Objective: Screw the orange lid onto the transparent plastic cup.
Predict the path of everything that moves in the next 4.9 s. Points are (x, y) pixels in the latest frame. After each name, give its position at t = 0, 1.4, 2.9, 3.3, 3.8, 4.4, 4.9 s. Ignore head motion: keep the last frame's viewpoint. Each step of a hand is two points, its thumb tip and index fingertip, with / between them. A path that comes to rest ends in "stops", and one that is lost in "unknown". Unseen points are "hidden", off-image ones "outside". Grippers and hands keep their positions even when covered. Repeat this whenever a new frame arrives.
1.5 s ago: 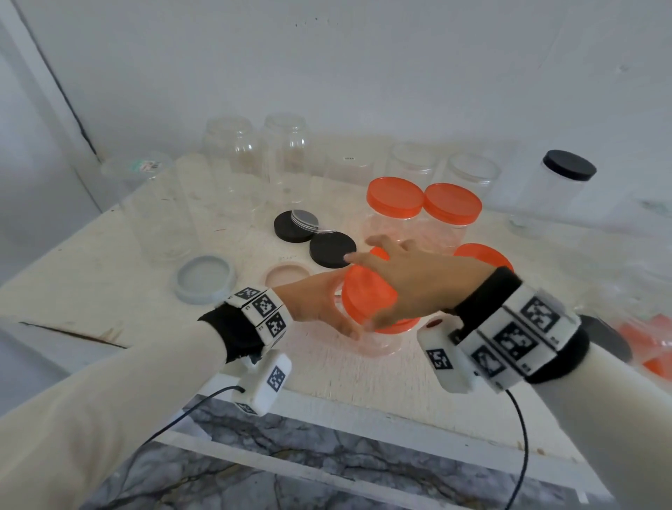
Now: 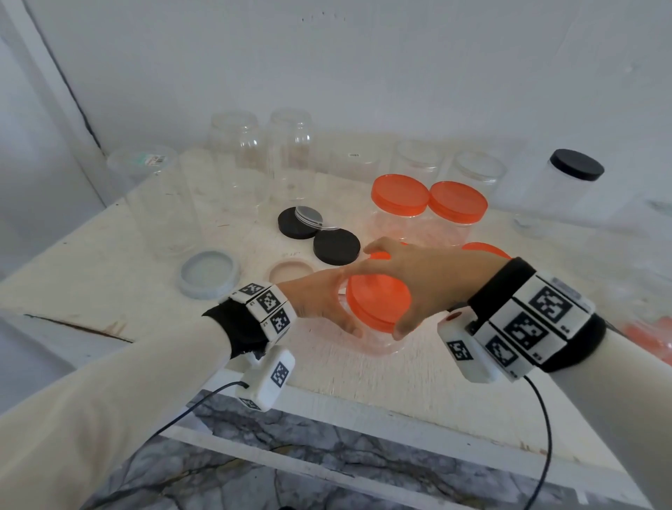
orange lid: (379, 300) (549, 219) (521, 206) (527, 209) stops
transparent plastic cup: (372, 332) (533, 241) (506, 234) (511, 237) stops
orange lid: (485, 250) (485, 250) (485, 250) (485, 250) (485, 250) (483, 270) (486, 274)
transparent plastic cup: hidden hidden hidden (623, 319) (627, 325) (642, 298) (623, 292)
left hand: (364, 335)/(379, 271) (472, 226)/(478, 192) (473, 219)/(481, 198) (473, 221)/(479, 199) (509, 250)/(519, 215) (486, 294)/(502, 256) (488, 298)/(505, 260)
right hand: (391, 340)/(336, 272) (529, 238)/(565, 184) (511, 227)/(524, 196) (602, 323)/(602, 260) (625, 353)/(601, 275) (639, 329)/(631, 255) (615, 324)/(628, 256)

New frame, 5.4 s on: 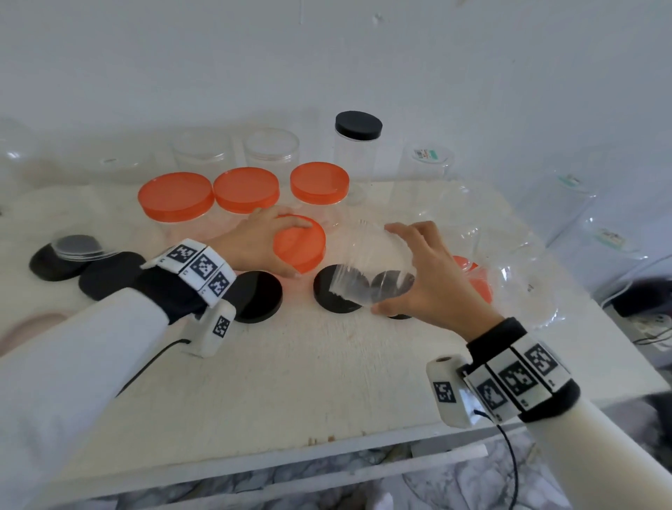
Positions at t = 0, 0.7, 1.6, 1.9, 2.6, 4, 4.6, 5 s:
orange lid: (299, 243) (239, 256) (305, 316) (296, 315) (286, 323) stops
transparent plastic cup: (373, 268) (297, 309) (319, 343) (303, 359) stops
left hand: (300, 276)/(311, 223) (253, 299)/(249, 224) (312, 366)/(320, 291) (299, 381)/(274, 256) (287, 372)/(290, 297) (283, 371)/(284, 297) (287, 371)/(287, 298) (288, 375)/(289, 299)
right hand: (371, 309)/(383, 225) (319, 363)/(313, 277) (317, 365)/(308, 293) (321, 357)/(305, 253) (318, 351)/(227, 315) (263, 368)/(249, 292) (277, 361)/(237, 297) (303, 373)/(224, 320)

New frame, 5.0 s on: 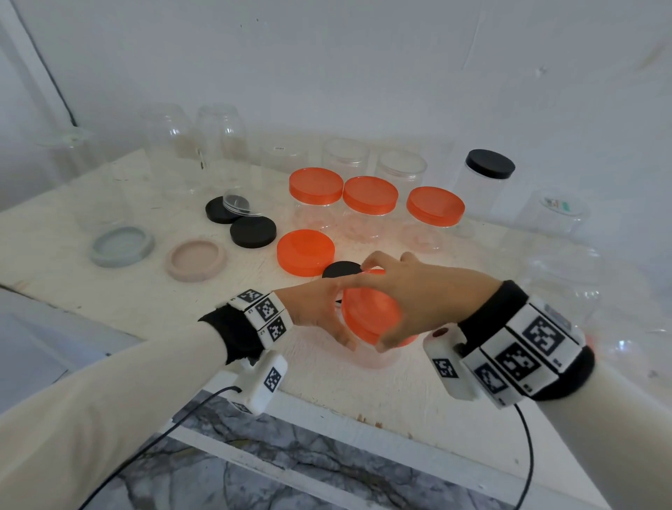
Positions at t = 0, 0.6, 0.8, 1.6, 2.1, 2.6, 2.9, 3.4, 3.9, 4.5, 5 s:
orange lid: (377, 309) (377, 310) (376, 311) (423, 227) (414, 233) (410, 229) stops
transparent plastic cup: (372, 347) (371, 349) (370, 346) (408, 243) (402, 255) stops
transparent plastic cup: (581, 358) (581, 358) (581, 358) (581, 358) (581, 358) (581, 358) (581, 358) (581, 358) (581, 358) (586, 373) (556, 313)
left hand: (360, 351)/(380, 291) (355, 350)/(377, 295) (355, 347)/(379, 294) (369, 218)/(374, 189) (375, 206)/(381, 192) (374, 208)/(381, 192) (372, 206)/(381, 192) (372, 205)/(381, 192) (411, 199)/(415, 188) (472, 353)/(506, 324) (460, 333)/(489, 297)
right hand: (377, 350)/(330, 282) (368, 346)/(346, 275) (367, 345)/(347, 273) (405, 256)/(422, 193) (402, 256)/(409, 209) (404, 249)/(401, 220) (395, 244)/(398, 215) (403, 261)/(411, 219) (549, 332)/(570, 289) (571, 393)/(604, 310) (557, 337)/(580, 260)

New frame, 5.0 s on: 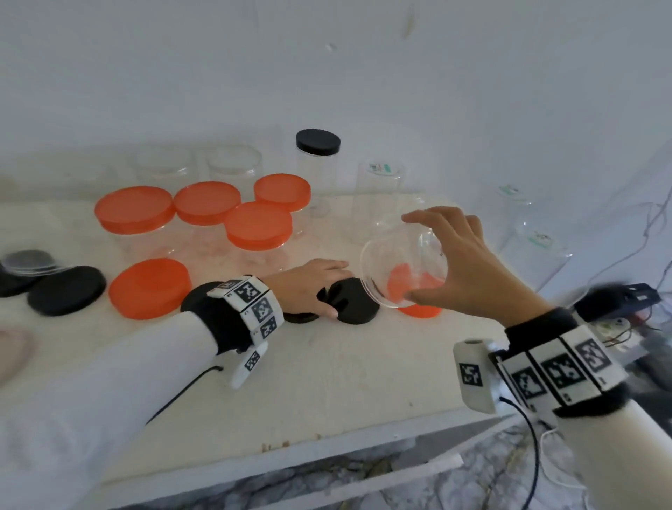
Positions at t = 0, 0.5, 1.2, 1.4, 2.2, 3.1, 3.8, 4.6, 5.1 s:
orange lid: (150, 288) (141, 289) (140, 310) (133, 313) (57, 316) (165, 338) (140, 346) (130, 354) (148, 344)
transparent plastic cup: (402, 267) (288, 263) (249, 286) (232, 299) (224, 320) (242, 345) (224, 359) stops
left hand: (339, 313)/(354, 270) (166, 315)/(168, 269) (156, 343)/(155, 290) (155, 345)/(149, 290) (136, 334)/(136, 262) (218, 366)/(217, 289) (201, 372)/(202, 292) (200, 377)/(210, 301) (205, 374)/(208, 292)
right hand: (403, 292)/(402, 218) (298, 294)/(303, 221) (261, 326)/(260, 249) (245, 353)/(239, 264) (233, 365)/(226, 293) (234, 370)/(230, 297) (200, 365)/(151, 284) (229, 351)/(136, 332) (164, 363)/(171, 285)

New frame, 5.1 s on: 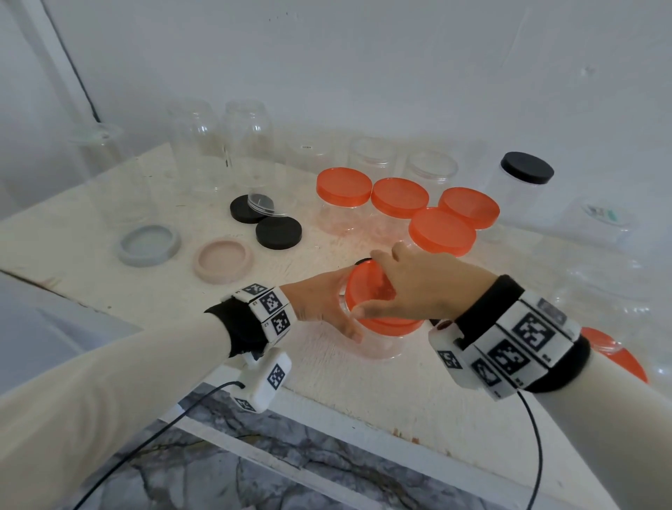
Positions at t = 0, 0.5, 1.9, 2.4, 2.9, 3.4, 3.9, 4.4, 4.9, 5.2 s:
orange lid: (382, 299) (382, 300) (384, 300) (381, 300) (381, 300) (380, 302) (380, 304) (378, 303) (370, 236) (345, 220)
transparent plastic cup: (378, 339) (376, 339) (373, 338) (371, 338) (371, 338) (370, 339) (372, 342) (372, 341) (349, 262) (324, 241)
left hand: (370, 341)/(386, 274) (366, 340)/(381, 277) (369, 338)/(383, 273) (366, 342)/(382, 278) (366, 343)/(383, 280) (368, 342)/(382, 279) (361, 340)/(379, 278) (365, 341)/(379, 279) (299, 274)/(302, 244) (293, 301)/(299, 260)
right hand: (354, 318)/(365, 257) (361, 325)/(356, 259) (355, 293)/(362, 259) (365, 325)/(340, 269) (392, 341)/(341, 277) (387, 338)/(339, 275) (366, 335)/(343, 269) (365, 328)/(348, 264) (352, 272)/(350, 195) (329, 247)/(333, 181)

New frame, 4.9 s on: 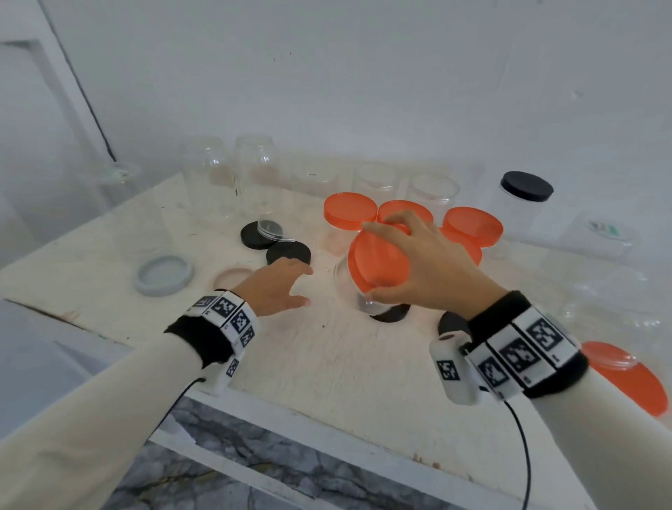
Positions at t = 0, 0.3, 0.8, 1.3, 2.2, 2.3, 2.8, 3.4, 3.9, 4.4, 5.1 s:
orange lid: (380, 261) (354, 244) (345, 243) stops
transparent plastic cup: (360, 286) (334, 266) (332, 270) (339, 273) (341, 277) (341, 277) (341, 277) (341, 277) (341, 277) (341, 277) hidden
orange lid: (624, 376) (624, 376) (624, 376) (624, 376) (624, 376) (624, 376) (624, 376) (624, 376) (622, 397) (615, 387) (419, 286)
transparent plastic cup: (611, 319) (611, 319) (611, 319) (611, 319) (611, 319) (611, 319) (610, 329) (662, 332) outside outside (512, 301)
left hand: (311, 299)/(312, 268) (306, 325)/(309, 284) (306, 327)/(311, 286) (307, 327)/(311, 285) (455, 353)/(468, 326) (479, 361)/(494, 329) (486, 368)/(517, 344) (529, 369)/(554, 345) (589, 415)/(628, 380) (583, 409)/(621, 367) (416, 325)/(421, 258)
right hand: (364, 297)/(359, 223) (340, 272)/(342, 208) (334, 265)/(339, 218) (340, 261)/(336, 236) (579, 309)/(590, 284) (596, 312)/(615, 286) (584, 322)/(623, 293) (657, 339)/outside outside outside (523, 342)/(555, 277)

